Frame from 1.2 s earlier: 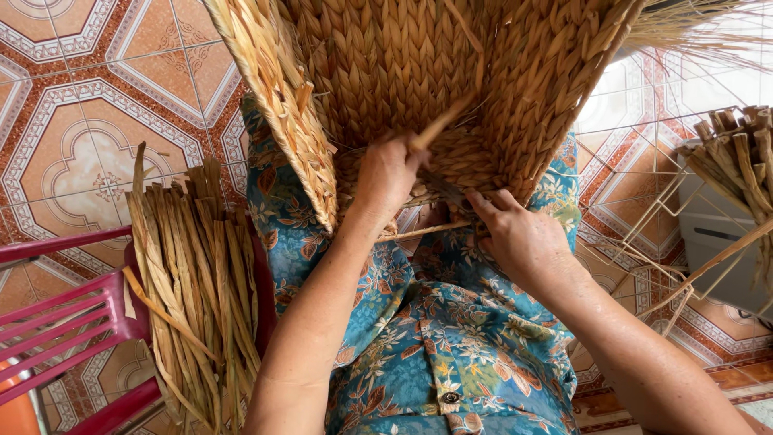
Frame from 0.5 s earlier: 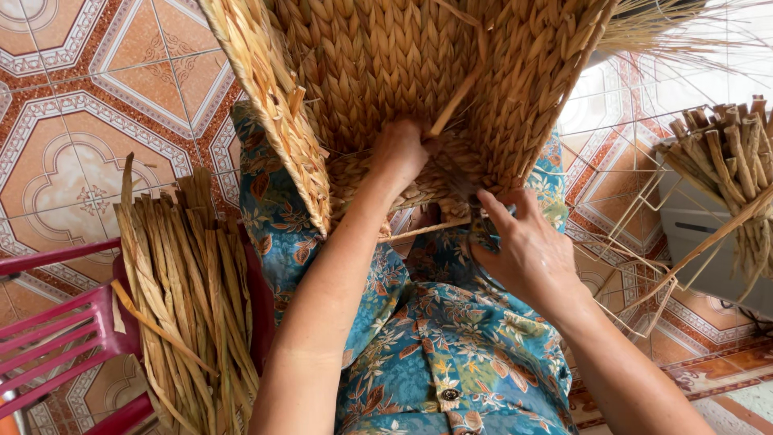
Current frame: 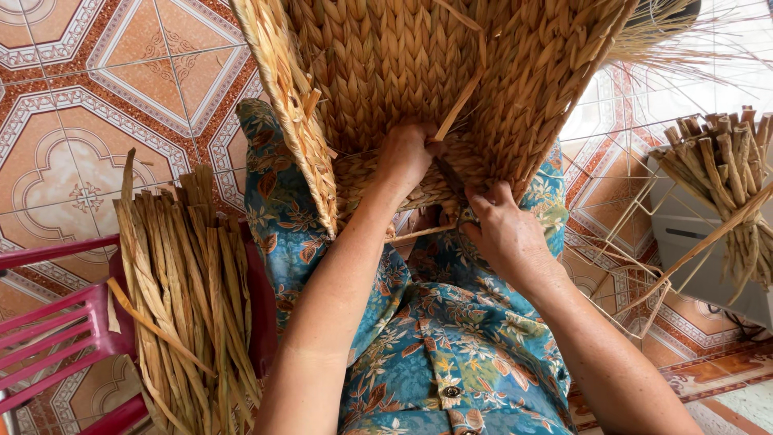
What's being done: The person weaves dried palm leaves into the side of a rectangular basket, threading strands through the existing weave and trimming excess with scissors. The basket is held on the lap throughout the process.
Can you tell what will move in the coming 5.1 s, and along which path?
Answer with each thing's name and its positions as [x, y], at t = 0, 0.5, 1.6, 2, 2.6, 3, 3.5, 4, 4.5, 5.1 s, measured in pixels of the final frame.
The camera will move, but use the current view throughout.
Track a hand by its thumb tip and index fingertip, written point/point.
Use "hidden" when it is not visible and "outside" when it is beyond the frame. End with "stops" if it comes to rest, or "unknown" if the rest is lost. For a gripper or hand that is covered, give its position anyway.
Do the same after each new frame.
rectangular woven basket: [417, 85] [416, 82] [401, 122] [389, 107] [392, 67] [393, 73] [388, 54] [351, 83] [389, 93] [394, 93]
metal scissors: [459, 191] [468, 196] [455, 242] [451, 223] [449, 215] [449, 218] [446, 217] [426, 221] [404, 211] [390, 222]
long dried palm leaf strand: [476, 75] [457, 72] [423, 146] [244, 189] [194, 142] outside [3, 289] stops
left hand: [443, 142]/[443, 136] [417, 152]/[419, 146] [418, 199]/[417, 201] [214, 253]/[219, 243] [32, 259]/[109, 227] outside [174, 278]/[193, 255] [325, 198]/[331, 176] [355, 161]/[359, 158] [354, 152]/[354, 137]
right hand: [466, 229]/[472, 192] [468, 241]/[485, 186] [461, 265]/[466, 223] [463, 266]/[472, 217] [459, 257]/[471, 207] [458, 263]/[467, 212] [457, 256]/[465, 211] [442, 271]/[444, 209] [414, 250]/[411, 198] [404, 251]/[395, 203]

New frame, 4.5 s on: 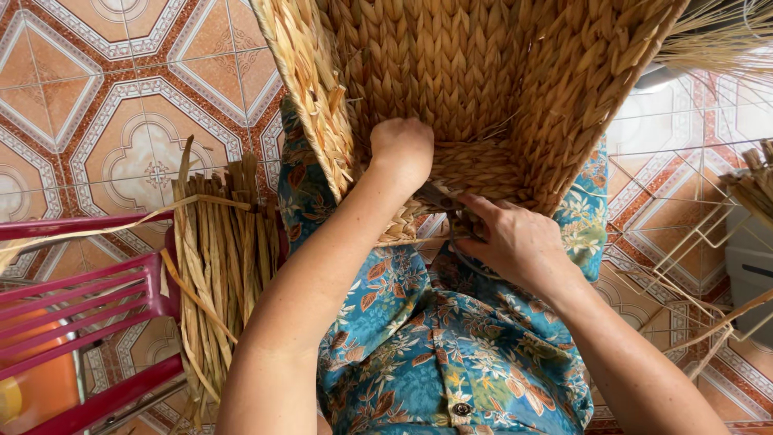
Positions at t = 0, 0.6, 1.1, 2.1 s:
metal scissors: [453, 205] [438, 215] [450, 202] [448, 200]
left hand: [411, 155]/[414, 153] [411, 146]/[413, 132] [404, 160]/[406, 149] [405, 146]/[407, 141]
right hand: [459, 244]/[461, 193] [449, 244]/[446, 197] [464, 236]/[464, 185] [453, 228]/[455, 181]

